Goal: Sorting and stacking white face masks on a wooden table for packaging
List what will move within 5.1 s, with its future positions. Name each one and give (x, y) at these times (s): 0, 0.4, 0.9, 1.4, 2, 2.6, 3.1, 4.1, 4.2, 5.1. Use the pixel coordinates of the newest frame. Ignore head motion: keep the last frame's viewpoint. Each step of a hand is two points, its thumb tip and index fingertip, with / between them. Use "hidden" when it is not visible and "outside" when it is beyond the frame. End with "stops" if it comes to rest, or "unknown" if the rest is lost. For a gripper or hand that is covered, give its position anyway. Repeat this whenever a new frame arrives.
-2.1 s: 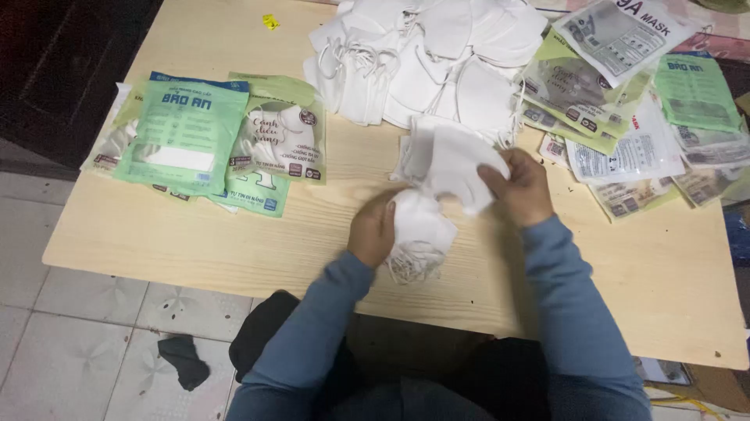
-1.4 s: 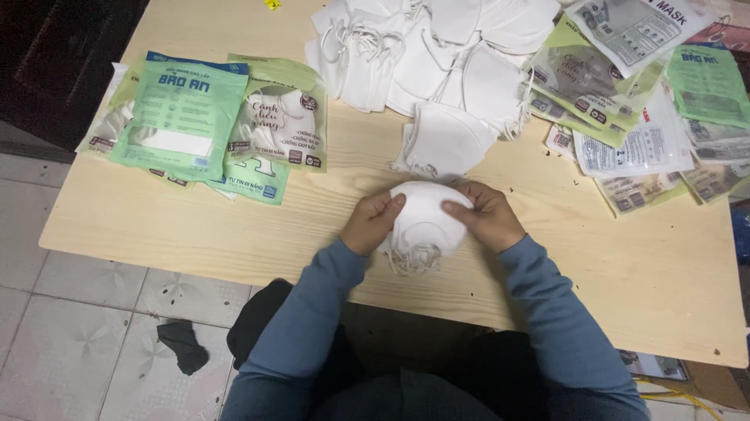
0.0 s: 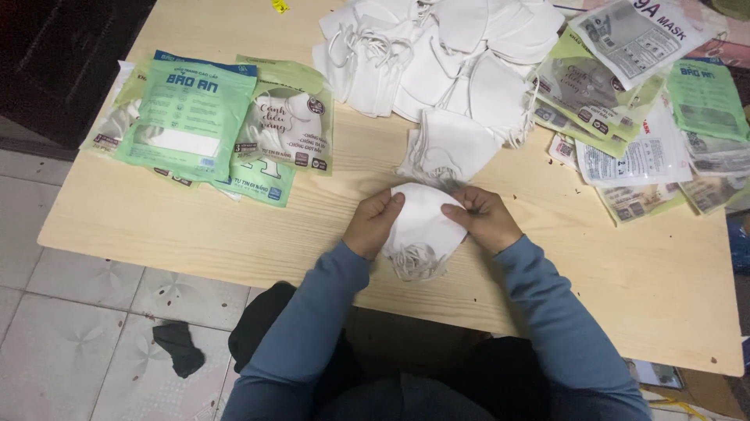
stack of white face masks: (422, 228) (426, 229) (425, 231) (422, 229) (423, 230) (374, 182) (380, 193) (429, 229) (429, 229) (415, 219)
white folded face mask: (457, 145) (457, 145) (456, 145) (442, 218) (427, 225) (371, 171) (379, 187) hidden hidden hidden
left hand: (401, 193)/(413, 192) (403, 194)/(414, 192) (406, 198)/(416, 195) (401, 192)/(411, 188) (412, 200)/(421, 202) (328, 167)/(337, 158) (342, 177)/(350, 173) (409, 199)/(419, 195) (410, 204)/(419, 200) (397, 192)/(404, 191)
right hand: (439, 204)/(446, 205) (465, 154)/(484, 119) (479, 150)/(482, 140) (466, 204)/(473, 197) (446, 208)/(453, 206) (414, 241)/(429, 201) (470, 161)/(489, 122) (449, 214)/(451, 214) (448, 215)/(451, 214) (493, 169)/(500, 165)

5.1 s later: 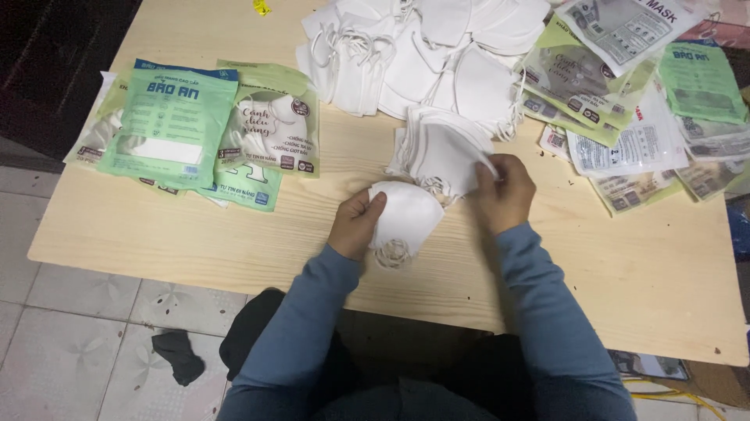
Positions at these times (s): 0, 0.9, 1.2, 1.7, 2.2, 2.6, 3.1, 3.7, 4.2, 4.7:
white folded face mask: (457, 156) (415, 209) (414, 212) (402, 206) hidden hidden hidden hidden hidden hidden
white folded face mask: hidden (451, 145) (451, 145) (469, 160) (412, 216) (414, 217) (412, 219) hidden hidden hidden
white folded face mask: hidden hidden hidden hidden (450, 144) (450, 144) (451, 144) (421, 214) (417, 224) (418, 225)
left hand: (384, 192)/(391, 191) (385, 190)/(392, 187) (385, 191)/(392, 190) (379, 187)/(385, 185) (392, 192)/(399, 190) (392, 195)/(396, 193) (391, 193)/(397, 191) (391, 188)/(397, 181) (406, 206)/(411, 196) (405, 204)/(408, 195)
right hand: (481, 165)/(488, 160) (455, 183)/(463, 177) (458, 165)/(483, 136) (491, 161)/(497, 160) (426, 213)/(430, 212) (458, 154)/(481, 127) (466, 152)/(474, 141) (441, 203)/(448, 200) (449, 161)/(483, 118) (468, 148)/(475, 141)

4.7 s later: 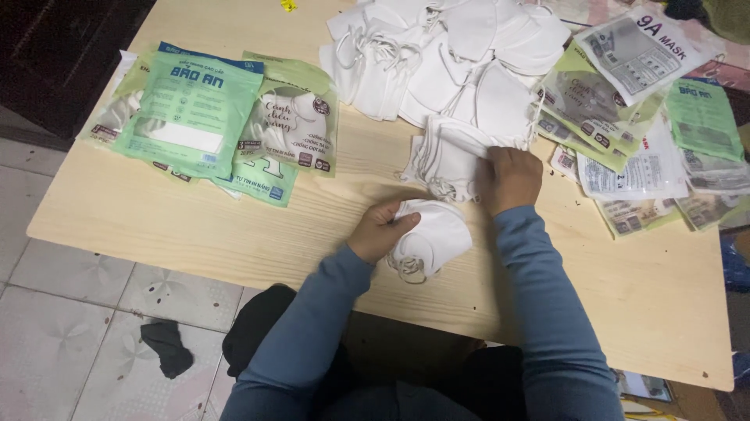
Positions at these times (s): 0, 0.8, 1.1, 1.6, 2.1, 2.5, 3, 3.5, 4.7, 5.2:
stack of white face masks: (430, 236) (435, 238) (435, 240) (433, 240) (422, 234) (433, 243) (443, 249) (441, 241) (435, 241) (422, 233)
white folded face mask: (463, 152) (447, 235) (441, 235) (442, 232) (428, 224) hidden hidden hidden hidden hidden
white folded face mask: hidden (471, 157) (471, 157) (471, 157) (483, 153) (439, 232) hidden hidden hidden hidden
left hand: (422, 212)/(425, 204) (430, 211)/(429, 197) (424, 220)/(419, 188) (412, 221)/(427, 214) (406, 219)/(417, 208) (426, 217)/(422, 210) (439, 213)/(422, 186) (398, 201)/(411, 183) (388, 187)/(395, 188) (406, 216)/(401, 199)
right hand: (483, 162)/(491, 155) (467, 219)/(474, 213) (462, 221)/(467, 215) (478, 175)/(503, 147) (497, 160)/(513, 155) (452, 229)/(463, 219) (454, 245)/(457, 229) (439, 243)/(448, 226) (445, 244)/(456, 219) (476, 232)/(466, 212)

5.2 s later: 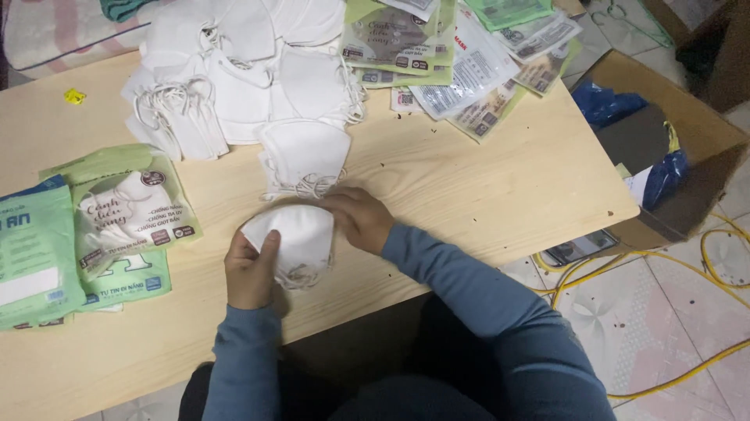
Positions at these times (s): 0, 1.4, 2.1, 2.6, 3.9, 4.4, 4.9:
stack of white face masks: (293, 240) (302, 261) (300, 261) (301, 257) stops
left hand: (272, 233)/(261, 220) (266, 222)/(294, 217) (266, 221)/(293, 215) (263, 223)/(291, 214) (276, 224)/(296, 215) (267, 220)/(291, 212) (266, 219)/(289, 211)
right hand: (336, 212)/(317, 200) (318, 260)/(306, 247) (317, 260)/(304, 244) (320, 253)/(307, 234) (318, 263)/(303, 244) (318, 250)/(302, 237) (330, 244)/(317, 219)

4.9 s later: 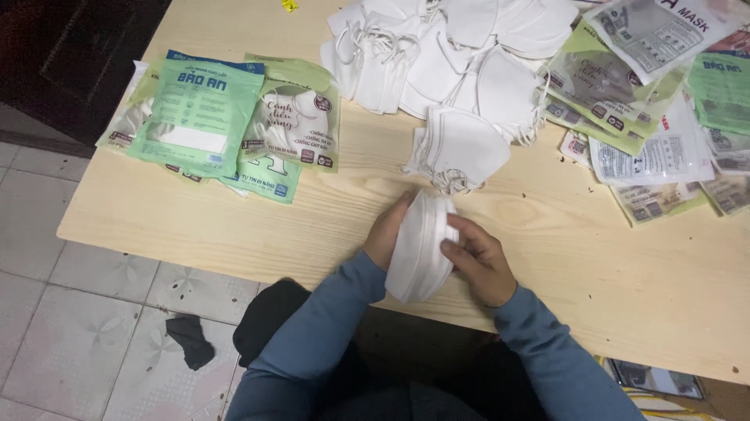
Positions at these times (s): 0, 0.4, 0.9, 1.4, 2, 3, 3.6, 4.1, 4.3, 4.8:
right hand: (450, 245)/(448, 216) (441, 251)/(438, 229) (443, 249)/(442, 227) (444, 241)/(442, 214) (435, 249)/(438, 219) (437, 240)/(447, 192) (443, 237)/(441, 214) (443, 231)/(438, 213) (439, 238)/(440, 214) (438, 241)/(461, 190)

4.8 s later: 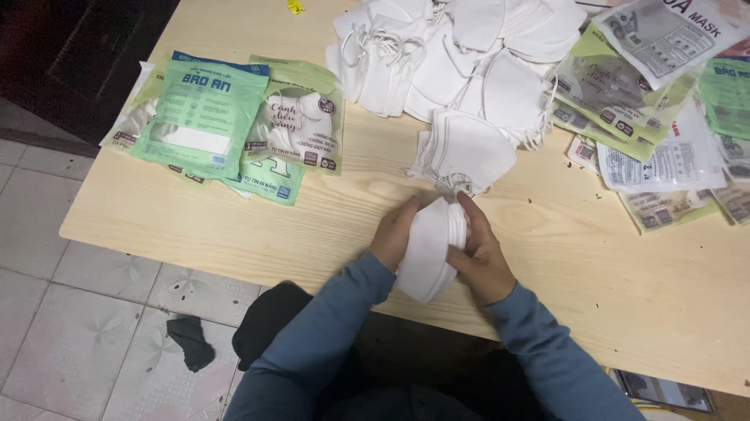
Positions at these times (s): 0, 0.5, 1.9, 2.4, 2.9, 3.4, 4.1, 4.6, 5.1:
stack of white face masks: (431, 248) (546, 179) (354, 170) (349, 173) (347, 173) (349, 170) (371, 181) (475, 255) (591, 212)
light green printed mask bag: hidden hidden hidden hidden (598, 124) (618, 113) (429, 232) (432, 216) (431, 230)
white folded face mask: hidden (457, 215) (448, 218) (447, 232) (471, 162) stops
left hand: (416, 196)/(426, 203) (408, 196)/(402, 187) (376, 182)/(378, 172) (370, 184)/(377, 189) (369, 186)/(374, 190) (368, 185)/(367, 180) (399, 205)/(382, 194) (452, 285)/(460, 249) (498, 250)/(489, 200)
right hand: (439, 247)/(463, 195) (551, 199)/(581, 186) (462, 232)/(465, 222) (463, 235)/(468, 208) (576, 147)/(577, 142) (585, 164)/(595, 152) (423, 261)/(420, 231) (478, 279)/(473, 258) (574, 220)/(588, 209)

